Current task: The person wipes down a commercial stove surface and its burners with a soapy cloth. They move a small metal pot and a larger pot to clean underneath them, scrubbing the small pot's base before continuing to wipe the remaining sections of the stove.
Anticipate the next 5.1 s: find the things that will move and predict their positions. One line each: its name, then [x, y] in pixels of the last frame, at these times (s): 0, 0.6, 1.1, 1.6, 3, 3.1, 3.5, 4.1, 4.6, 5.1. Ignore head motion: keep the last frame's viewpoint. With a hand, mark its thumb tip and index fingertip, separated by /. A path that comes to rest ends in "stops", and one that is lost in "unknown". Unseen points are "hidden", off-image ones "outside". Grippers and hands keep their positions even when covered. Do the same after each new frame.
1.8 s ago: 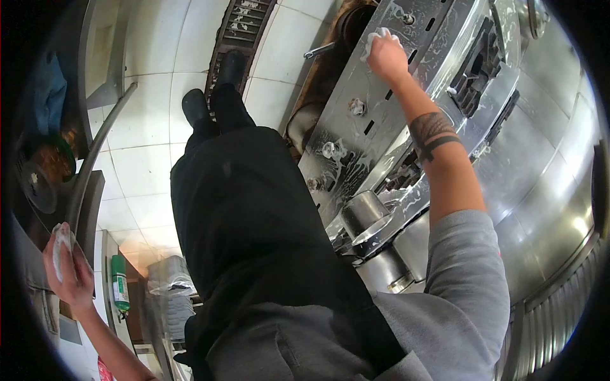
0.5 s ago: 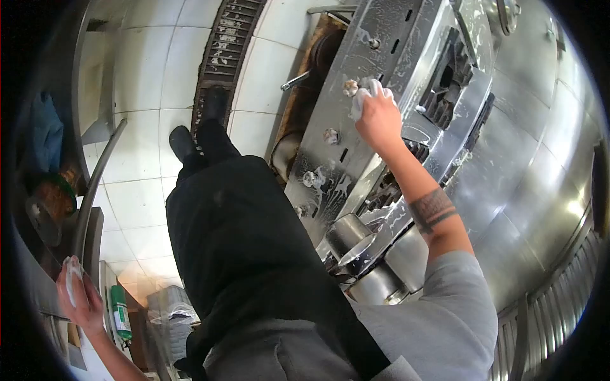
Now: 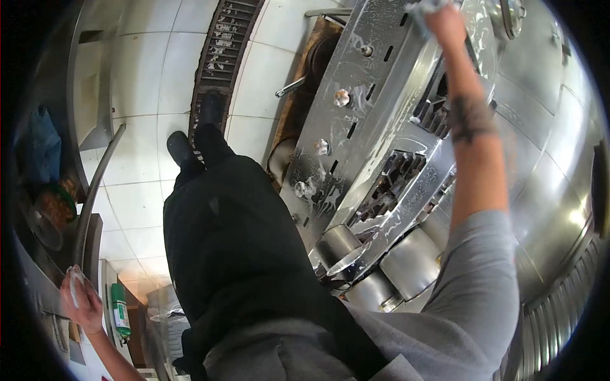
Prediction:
soapy blue-white cloth: [425, 10] [426, 7] [391, 32] [400, 5] [337, 111] [343, 129] [339, 155] [330, 170] [300, 227] [285, 259]
small soapy scouring pad: [75, 285] [76, 286] [78, 287] [79, 286] [72, 280] [73, 279] [71, 278] [64, 265] [65, 259] [62, 227]
left hand: [79, 282]/[75, 274] [80, 283]/[75, 274] [79, 283]/[75, 274] [78, 281]/[75, 272] [77, 279]/[74, 271] [78, 279]/[74, 271] [78, 278]/[74, 271] [75, 269]/[70, 258] [75, 265]/[68, 253] [71, 242]/[59, 225]
right hand: [429, 15]/[438, 12] [428, 13]/[434, 10] [390, 46]/[388, 40] [393, 19]/[394, 12] [321, 130]/[325, 131] [328, 148]/[331, 146] [330, 171]/[335, 162] [317, 178]/[324, 173] [296, 232]/[300, 227] [281, 263]/[285, 261]

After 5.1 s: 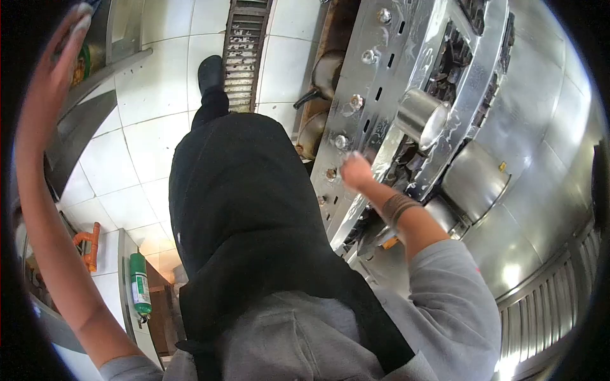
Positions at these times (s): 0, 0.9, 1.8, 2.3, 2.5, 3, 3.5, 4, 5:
soapy blue-white cloth: [351, 159] [341, 193] [330, 260] [337, 258] [351, 250] [327, 229] [319, 226] [327, 240] [355, 226]
small soapy scouring pad: [78, 24] hidden hidden [347, 237] [345, 240] [334, 248] [334, 248] [332, 247] [252, 218]
right hand: [347, 165]/[350, 163] [332, 203]/[334, 200] [327, 255]/[335, 254] [336, 257]/[343, 255] [350, 248]/[355, 248] [327, 231]/[329, 227] [321, 226]/[322, 222] [330, 239]/[333, 235] [350, 224]/[361, 223]

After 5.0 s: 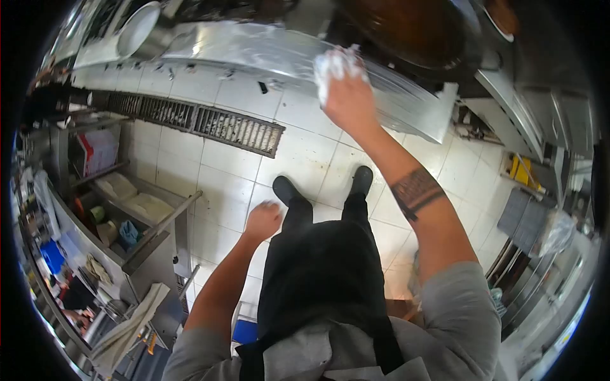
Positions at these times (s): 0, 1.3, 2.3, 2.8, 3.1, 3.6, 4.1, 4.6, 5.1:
soapy blue-white cloth: [335, 70] [207, 57] [100, 54] [71, 63] [74, 61] [122, 52] [88, 54] [80, 47] [114, 21]
small metal pot: [146, 32] [141, 31] [77, 120] [55, 121] [62, 106] [81, 79] [93, 58] [91, 51] [95, 48]
left hand: [283, 212]/[279, 211] [140, 53]/[145, 57] [74, 138]/[79, 135] [55, 136]/[56, 134] [59, 122]/[62, 117] [74, 90]/[83, 79] [85, 71]/[92, 64] [82, 64]/[89, 55] [84, 60]/[93, 53]
right hand: [324, 80]/[329, 57] [207, 66]/[198, 52] [99, 61]/[100, 55] [71, 68]/[72, 65] [75, 67]/[74, 62] [117, 62]/[126, 49] [82, 69]/[86, 61] [76, 51]/[84, 44] [111, 28]/[112, 21]

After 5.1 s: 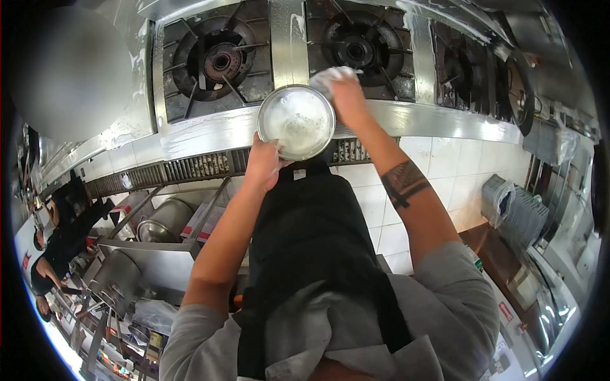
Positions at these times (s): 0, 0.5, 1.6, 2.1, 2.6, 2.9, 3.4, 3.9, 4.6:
soapy blue-white cloth: [332, 79] [333, 86] [385, 106] [302, 113] [413, 115] [412, 88] [413, 88] [415, 63] [408, 66]
small soapy scouring pad: hidden [257, 156] [268, 149] [270, 154] [224, 142] [209, 133] [200, 134] [179, 146] [178, 141]
left hand: [280, 144]/[274, 129] [267, 146]/[268, 129] [271, 147]/[274, 144] [280, 141]/[283, 132] [211, 131]/[220, 131] [206, 132]/[209, 151] [192, 140]/[190, 160] [191, 140]/[184, 146] [192, 137]/[184, 144]
right hand: [332, 90]/[325, 78] [330, 92]/[320, 82] [385, 113]/[384, 102] [294, 143]/[289, 134] [409, 115]/[412, 100] [412, 94]/[407, 82] [412, 97]/[406, 87] [419, 73]/[415, 60] [415, 69]/[406, 59]

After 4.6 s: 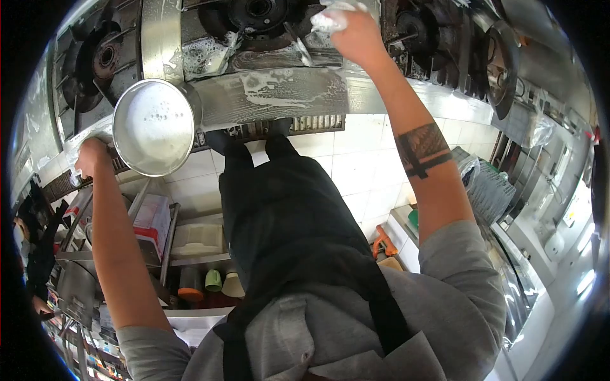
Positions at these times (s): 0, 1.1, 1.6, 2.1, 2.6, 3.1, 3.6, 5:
soapy blue-white cloth: [333, 17] outside outside outside outside outside outside [134, 127]
left hand: [93, 145]/[90, 152] [80, 147]/[75, 165] stops
right hand: [343, 21]/[329, 8] outside outside outside outside outside outside [138, 154]/[140, 142]

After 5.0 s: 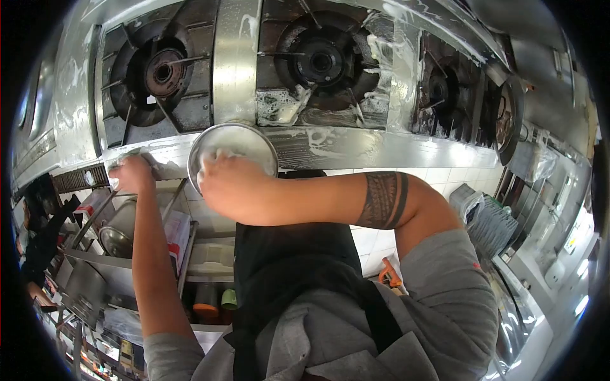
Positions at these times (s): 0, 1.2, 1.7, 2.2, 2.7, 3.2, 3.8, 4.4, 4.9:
soapy blue-white cloth: [214, 162] [236, 145] [319, 3] [338, 5] [345, 5] [318, 1] [269, 7] [262, 13] [271, 14]
right hand: [219, 188]/[219, 177] [241, 142]/[235, 103] outside [329, 5]/outside [336, 4]/outside outside [281, 2]/outside [265, 14]/[262, 14] [274, 12]/[271, 13]

